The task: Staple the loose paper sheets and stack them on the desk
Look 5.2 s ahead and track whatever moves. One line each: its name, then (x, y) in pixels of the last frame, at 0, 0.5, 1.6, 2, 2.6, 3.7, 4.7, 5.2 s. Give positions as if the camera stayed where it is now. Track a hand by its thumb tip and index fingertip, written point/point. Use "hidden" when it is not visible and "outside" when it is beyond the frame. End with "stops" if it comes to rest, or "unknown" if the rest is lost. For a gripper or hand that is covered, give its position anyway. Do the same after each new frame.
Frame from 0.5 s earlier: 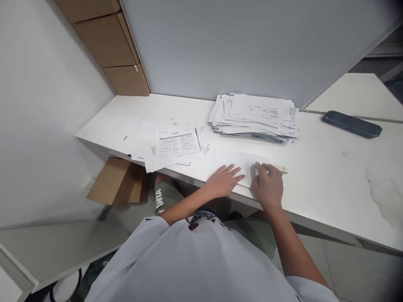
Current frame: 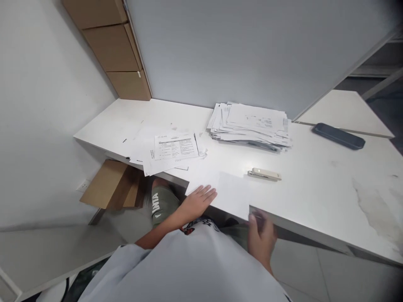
plain white paper sheets: (219, 190) (228, 167) (257, 115) stops
printed table form sheets: (176, 148) (176, 148) (176, 148) (189, 153) (219, 193) (232, 174) (221, 166) (225, 169)
left hand: (208, 202)/(218, 195) (188, 200)/(196, 189) (166, 194)/(165, 186) (165, 196)/(166, 188) (198, 190)/(198, 190) (201, 165)/(198, 162) (198, 162)/(197, 153) (204, 165)/(208, 167)
right hand: (254, 214)/(254, 208) (251, 173)/(253, 175) (193, 157)/(194, 153) (216, 162)/(211, 161) (247, 209)/(254, 203) (259, 184)/(260, 180) (251, 174)/(250, 172) (256, 178)/(251, 176)

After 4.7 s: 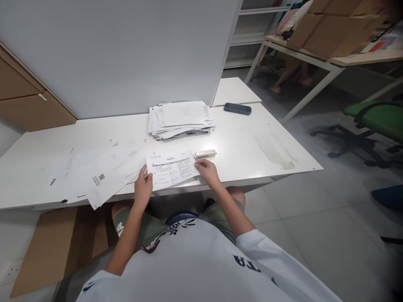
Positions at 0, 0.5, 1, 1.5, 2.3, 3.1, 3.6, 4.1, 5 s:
printed table form sheets: (172, 169) (176, 169) (184, 169) (180, 170) (152, 166) (167, 105) (180, 117) stops
paper sheets with oval stamp: (131, 160) (131, 160) (131, 160) (131, 160) (131, 160) (131, 160) (131, 160) (133, 158) (173, 186)
left hand: (151, 174)/(147, 166) (157, 174)/(162, 174) (164, 178)/(165, 171) (161, 177)/(164, 174) (135, 161)/(138, 155) (149, 104)/(147, 104) (157, 120)/(155, 117) (144, 170)/(137, 161) (155, 190)/(152, 179)
right hand: (196, 165)/(196, 163) (201, 166)/(198, 165) (209, 164)/(204, 162) (203, 161)/(195, 157) (202, 156)/(199, 158) (231, 110)/(232, 109) (231, 109)/(232, 107) (249, 142)/(248, 140) (172, 202)/(170, 194)

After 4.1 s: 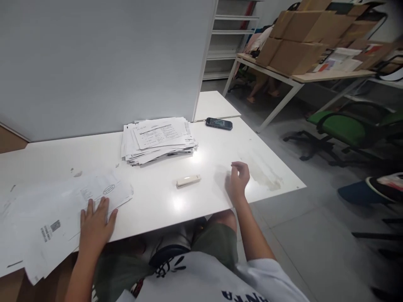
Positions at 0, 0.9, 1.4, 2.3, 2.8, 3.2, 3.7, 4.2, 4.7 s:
paper sheets with oval stamp: (103, 193) (154, 227) (166, 225) (183, 210) (166, 219) (161, 213) (163, 211) (159, 228) (171, 208)
left hand: (115, 210)/(108, 197) (129, 239)/(126, 221) (99, 236)/(98, 220) (130, 237)/(137, 226) (126, 238)/(136, 228) (124, 226)/(127, 211) (129, 231)/(128, 216) (129, 250)/(133, 239) (133, 232)/(133, 219)
right hand: (235, 167)/(233, 164) (150, 256)/(149, 239) (162, 247)/(171, 224) (183, 224)/(186, 206) (183, 218)/(182, 213) (176, 216)/(176, 202) (177, 215)/(180, 209) (177, 227)/(180, 221) (182, 218)/(184, 207)

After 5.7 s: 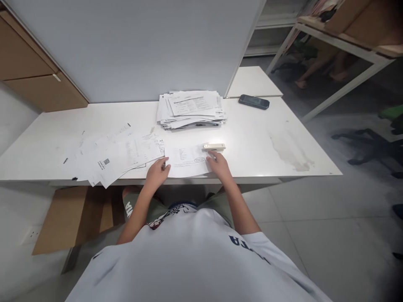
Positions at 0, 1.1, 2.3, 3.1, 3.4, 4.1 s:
paper sheets with oval stamp: (188, 161) (190, 155) (190, 152) (170, 123) (190, 100) (187, 110)
paper sheets with handwritten notes: (142, 150) (142, 150) (142, 150) (142, 150) (146, 157) (153, 169)
left hand: (168, 165)/(169, 159) (176, 168)/(175, 155) (176, 166)/(175, 153) (152, 138)/(149, 125) (168, 110)/(164, 100) (170, 190)/(171, 176)
right hand: (207, 157)/(206, 152) (212, 155)/(204, 147) (209, 153)/(203, 148) (207, 152)/(204, 145) (207, 151)/(205, 142) (208, 162)/(205, 156)

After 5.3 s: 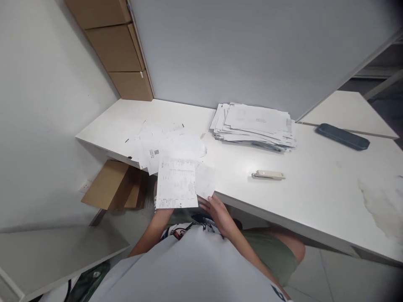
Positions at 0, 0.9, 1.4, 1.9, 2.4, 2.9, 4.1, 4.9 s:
paper sheets with handwritten notes: (178, 182) (197, 189) (235, 163) (222, 173) (224, 168) (223, 173) (236, 177) (233, 129)
cream stapler: (268, 175) (268, 175) (268, 175) (268, 175) (268, 175) (268, 175) (271, 171) (268, 164)
left hand: (165, 180)/(173, 178) (194, 196)/(190, 190) (195, 175)/(188, 162) (197, 170)/(199, 164) (194, 172)/(193, 165) (200, 173)/(195, 161) (210, 176)/(216, 172) (211, 119)/(221, 114)
right hand: (209, 196)/(203, 192) (210, 213)/(204, 209) (244, 183)/(246, 177) (240, 179)/(245, 171) (239, 188)/(239, 181) (251, 187)/(248, 175) (268, 179)/(260, 169) (263, 167)/(267, 157)

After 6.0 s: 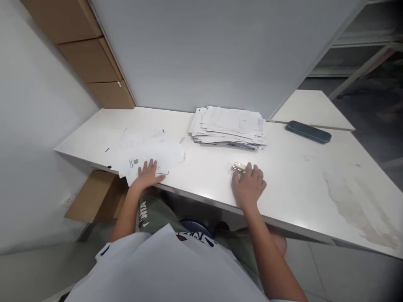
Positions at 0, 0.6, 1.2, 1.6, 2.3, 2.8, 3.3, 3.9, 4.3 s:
paper sheets with QR code: (152, 160) (149, 172) (169, 185) (174, 183) (171, 177) (175, 178) (190, 177) (196, 180) (197, 177)
left hand: (164, 175)/(157, 162) (150, 187)/(155, 178) (159, 198)/(169, 190) (172, 192)/(180, 183) (171, 184)/(172, 174) (172, 192)/(178, 179) (164, 179)/(157, 164) (174, 173)/(170, 157) (192, 194)/(207, 189)
right hand: (237, 173)/(249, 163) (208, 224)/(202, 221) (217, 192)/(202, 189) (204, 192)/(201, 189) (201, 197)/(198, 199) (207, 187)/(210, 184) (223, 186)/(226, 180) (222, 185)/(230, 174) (238, 175)/(240, 162)

